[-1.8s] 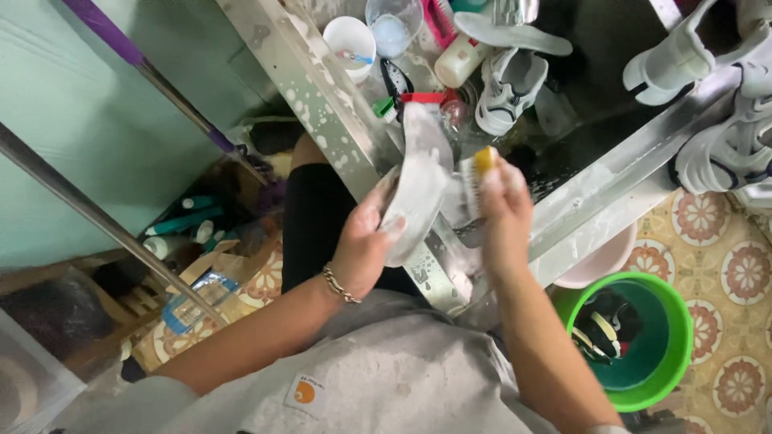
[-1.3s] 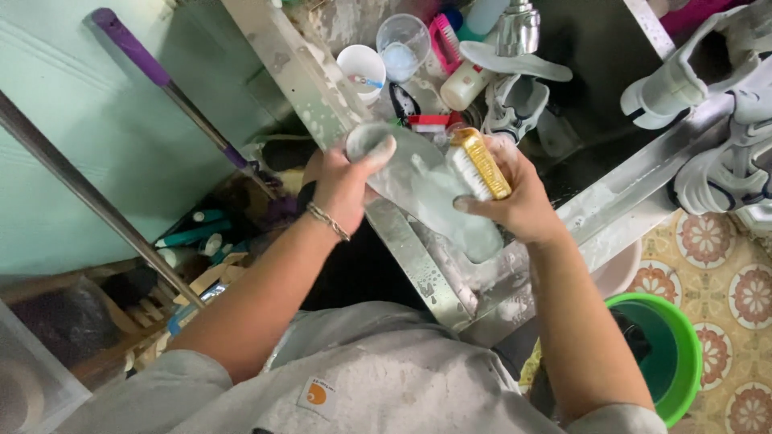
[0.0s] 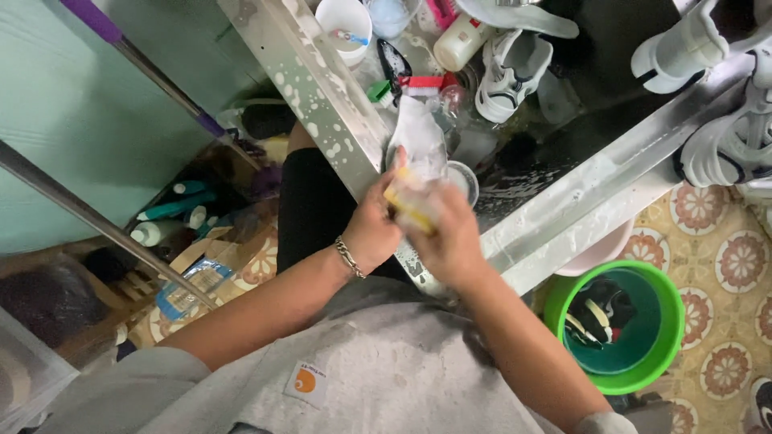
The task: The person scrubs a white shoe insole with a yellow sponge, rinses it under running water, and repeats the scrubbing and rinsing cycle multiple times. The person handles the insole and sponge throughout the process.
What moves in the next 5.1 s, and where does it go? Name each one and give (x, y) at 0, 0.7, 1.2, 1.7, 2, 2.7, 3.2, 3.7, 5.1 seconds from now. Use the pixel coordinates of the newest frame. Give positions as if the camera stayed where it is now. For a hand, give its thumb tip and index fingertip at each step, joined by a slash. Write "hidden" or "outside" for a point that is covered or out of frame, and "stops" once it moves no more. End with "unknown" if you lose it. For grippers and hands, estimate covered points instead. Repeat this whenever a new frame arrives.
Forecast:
white shoe insole: (419, 147) (417, 157) (417, 162) (416, 163) (419, 157) (416, 160) (415, 159) (417, 195) (411, 209)
yellow scrub brush: (409, 201) (448, 173) (453, 182) (453, 190) (430, 207) (450, 193) (433, 190) (441, 177) (400, 218)
left hand: (417, 217)/(403, 147) (421, 217)/(407, 145) (409, 221)/(398, 149) (413, 224)/(397, 151) (409, 226)/(394, 151) (416, 225)/(395, 152) (409, 235)/(398, 155) (411, 243)/(401, 160) (400, 237)/(410, 183)
right hand: (406, 212)/(417, 191) (431, 203)/(436, 186) (431, 208)/(435, 196) (436, 216)/(432, 204) (427, 229)/(417, 214) (431, 223)/(434, 210) (419, 216)/(421, 201) (428, 208)/(433, 190) (408, 227)/(413, 212)

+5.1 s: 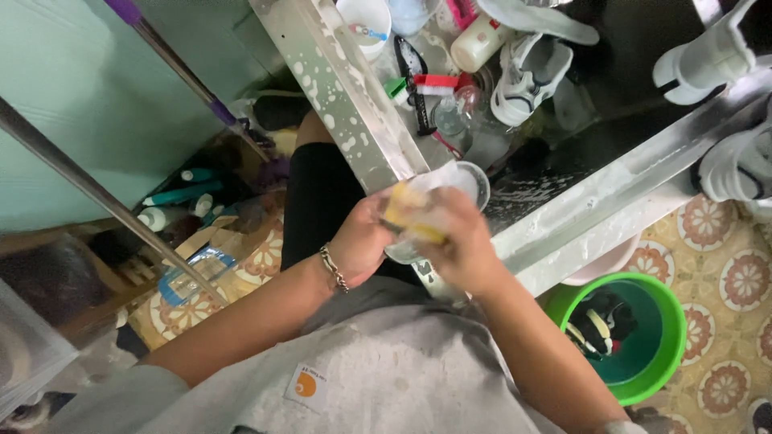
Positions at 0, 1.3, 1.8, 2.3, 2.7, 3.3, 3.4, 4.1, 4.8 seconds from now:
white shoe insole: (425, 205) (421, 215) (420, 214) (416, 213) (403, 148) (403, 158) (397, 168) (405, 154) (400, 161)
yellow scrub brush: (413, 213) (429, 193) (452, 179) (457, 171) (427, 172) (407, 193) (435, 159) (406, 189) (463, 137)
left hand: (412, 233)/(425, 179) (415, 232)/(425, 188) (422, 233)/(429, 184) (410, 232)/(410, 180) (379, 209)/(381, 149) (359, 198)/(412, 150) (359, 194)/(415, 147) (354, 190)/(417, 144) (356, 187)/(425, 131)
right hand: (420, 223)/(426, 208) (423, 218)/(429, 201) (438, 211)/(441, 203) (451, 193)/(459, 188) (415, 186)/(423, 161) (407, 196)/(402, 189) (420, 181)/(414, 175) (420, 192)/(405, 188) (458, 148)/(456, 127)

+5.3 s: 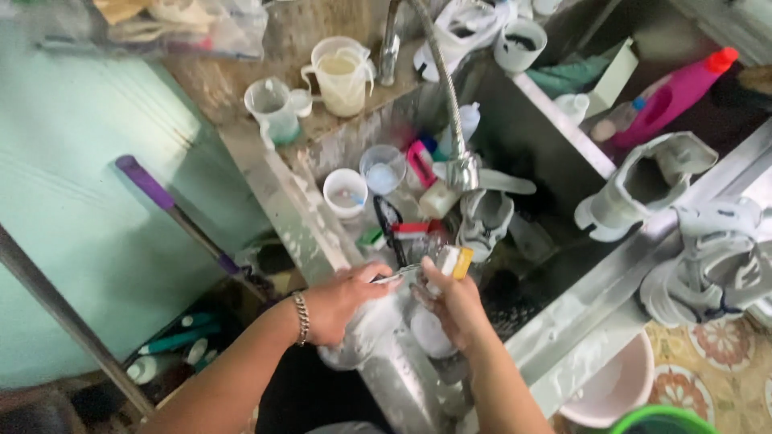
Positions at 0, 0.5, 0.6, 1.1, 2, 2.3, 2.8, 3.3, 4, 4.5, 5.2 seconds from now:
white shoe insole: (376, 311) (442, 235) (445, 231) (445, 232) (458, 224) (457, 231) (463, 236) (461, 241) (454, 241) (464, 245) (490, 215)
yellow scrub brush: (455, 262) (499, 232) (500, 232) (500, 228) (521, 222) (488, 225) (508, 218) (499, 224) (492, 219) (507, 211) (553, 210)
left hand: (358, 333)/(396, 289) (432, 167)/(433, 133) (424, 112)/(416, 66) (422, 123)/(426, 112) (447, 240)/(442, 238) (445, 197)/(445, 196) (427, 175)/(432, 185) (474, 202)/(461, 199) (439, 187)/(434, 211) (427, 131)/(432, 119) (414, 114)/(407, 96)
right hand: (423, 252)/(435, 260) (445, 235)/(468, 225) (454, 236)/(471, 224) (451, 239)/(471, 223) (475, 226)/(489, 213) (462, 240)/(472, 237) (463, 241)/(472, 223) (477, 253)/(487, 237) (466, 249)/(474, 232) (475, 232)/(488, 214) (502, 222)/(526, 207)

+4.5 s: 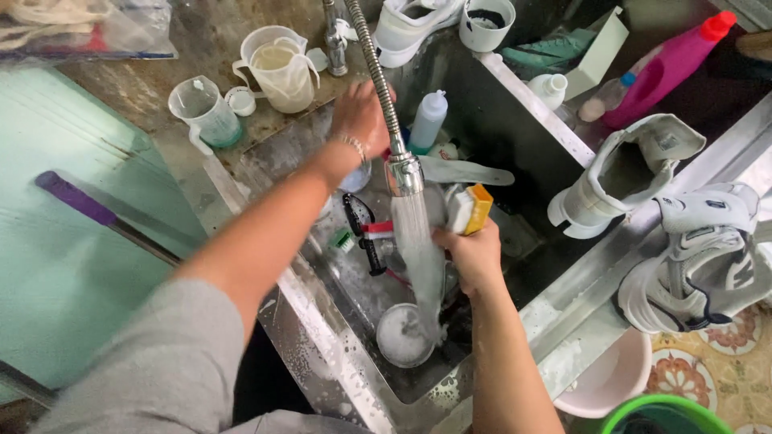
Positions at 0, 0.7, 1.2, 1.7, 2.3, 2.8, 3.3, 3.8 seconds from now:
white shoe insole: (425, 247) (450, 214) (397, 281) (353, 342) (355, 341) (353, 343) (345, 360) (343, 366)
yellow scrub brush: (470, 209) (518, 207) (463, 227) (372, 331) (376, 343) (370, 346) (357, 345) (347, 355)
left hand: (385, 121)/(390, 107) (374, 102)/(366, 82) (360, 270)/(355, 246) (349, 363)/(344, 316) (353, 373)/(350, 316) (352, 376)/(349, 317) (344, 382)/(348, 323) (345, 376)/(346, 321)
right hand: (435, 233)/(451, 212) (462, 222)/(490, 203) (425, 258)/(437, 238) (363, 336)/(372, 314) (354, 364)/(363, 349) (355, 367)/(365, 353) (344, 364)/(354, 349) (341, 367)/(346, 355)

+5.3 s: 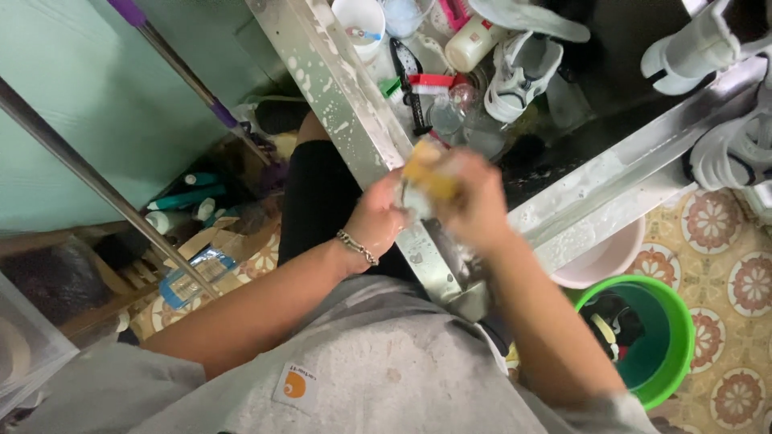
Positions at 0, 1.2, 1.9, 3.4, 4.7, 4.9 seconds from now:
white shoe insole: (416, 195) (424, 171) (421, 182) (421, 182) (407, 193) (400, 195)
yellow scrub brush: (429, 172) (417, 206) (413, 217) (426, 211) (437, 161) (419, 166)
left hand: (414, 220)/(421, 174) (399, 221)/(385, 179) (395, 227)/(384, 182) (396, 225)/(387, 179) (392, 228)/(380, 184) (396, 227)/(383, 185)
right hand: (420, 193)/(425, 178) (416, 216)/(422, 198) (413, 226)/(422, 206) (428, 219)/(427, 216) (424, 177)/(430, 163) (410, 180)/(418, 164)

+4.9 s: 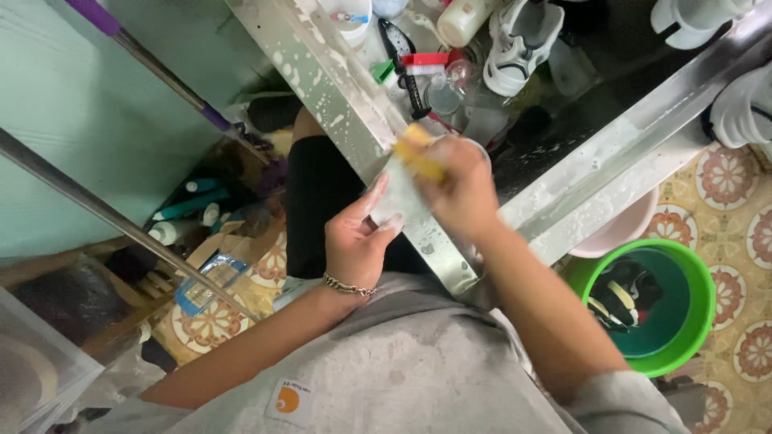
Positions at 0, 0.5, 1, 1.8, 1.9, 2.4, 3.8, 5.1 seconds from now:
white shoe insole: (404, 187) (404, 189) (400, 191) (416, 172) (406, 192) (375, 137) (410, 154) (403, 171)
yellow scrub brush: (421, 154) (426, 152) (422, 170) (401, 198) (419, 169) (479, 134) (408, 155) (443, 137)
left hand: (403, 220)/(386, 177) (402, 221)/(384, 177) (404, 221)/(388, 177) (398, 218)/(389, 168) (402, 226)/(401, 173) (308, 162)/(309, 107) (396, 214)/(391, 187) (403, 205)/(397, 187)
right hand: (414, 169)/(421, 153) (418, 167)/(426, 154) (419, 183)/(425, 168) (395, 212)/(402, 200) (405, 198)/(415, 194) (464, 141)/(473, 115) (402, 176)/(404, 157) (422, 161)/(431, 148)

